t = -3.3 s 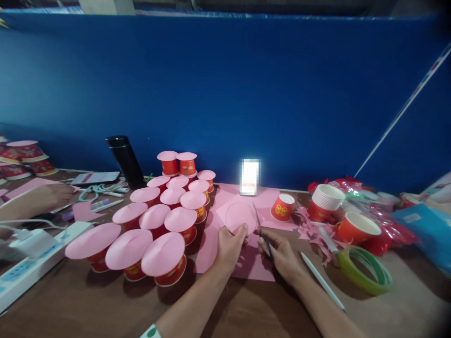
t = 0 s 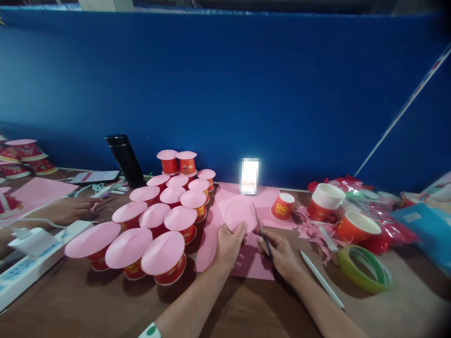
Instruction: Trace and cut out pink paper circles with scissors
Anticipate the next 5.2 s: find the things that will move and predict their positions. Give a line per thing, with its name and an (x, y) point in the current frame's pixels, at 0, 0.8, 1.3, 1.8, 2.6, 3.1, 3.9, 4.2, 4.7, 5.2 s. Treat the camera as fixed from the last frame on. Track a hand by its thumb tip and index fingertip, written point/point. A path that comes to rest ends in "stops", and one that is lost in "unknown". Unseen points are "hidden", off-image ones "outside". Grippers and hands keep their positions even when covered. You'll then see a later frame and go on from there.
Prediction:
black-handled scissors: (261, 231) (268, 230) (269, 228) (275, 226) (267, 232) (264, 240) (259, 246) stops
left hand: (246, 223)/(246, 234) (245, 219)/(244, 225) (240, 220)/(238, 226) (237, 220)/(237, 224) (241, 223)/(240, 227) (249, 231)/(249, 234) stops
right hand: (258, 239)/(253, 231) (263, 234)/(267, 228) (265, 231)/(270, 233) (269, 229)/(277, 234) (262, 234)/(272, 240) (258, 241)/(267, 244) (257, 251)/(256, 247) stops

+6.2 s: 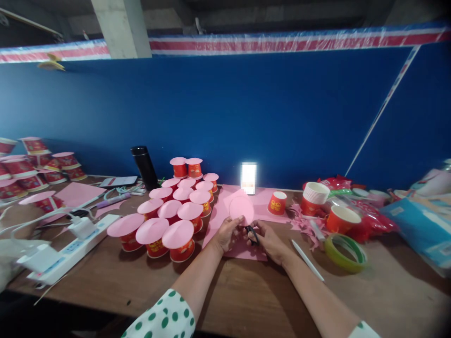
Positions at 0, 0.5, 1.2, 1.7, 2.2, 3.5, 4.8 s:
black-handled scissors: (250, 230) (250, 230) (251, 229) (252, 229) (253, 223) (254, 218) (259, 218)
right hand: (249, 233)/(250, 229) (250, 233)/(250, 229) (250, 233)/(251, 229) (250, 232)/(252, 227) (251, 227)/(252, 221) (253, 226)/(254, 217) (255, 222)/(255, 214)

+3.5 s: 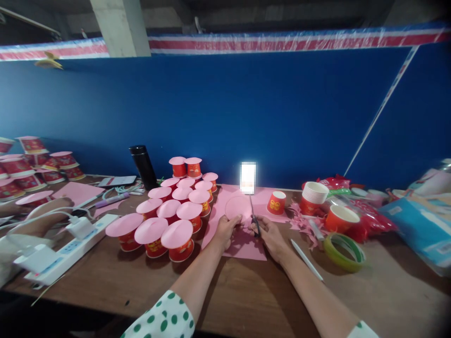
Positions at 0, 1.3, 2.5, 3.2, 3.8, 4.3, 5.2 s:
left hand: (243, 214)/(242, 219) (247, 220)/(247, 223) (249, 221)/(248, 222) (250, 221)/(249, 220) (249, 221)/(248, 222) (248, 221)/(247, 221) (245, 219)/(244, 217)

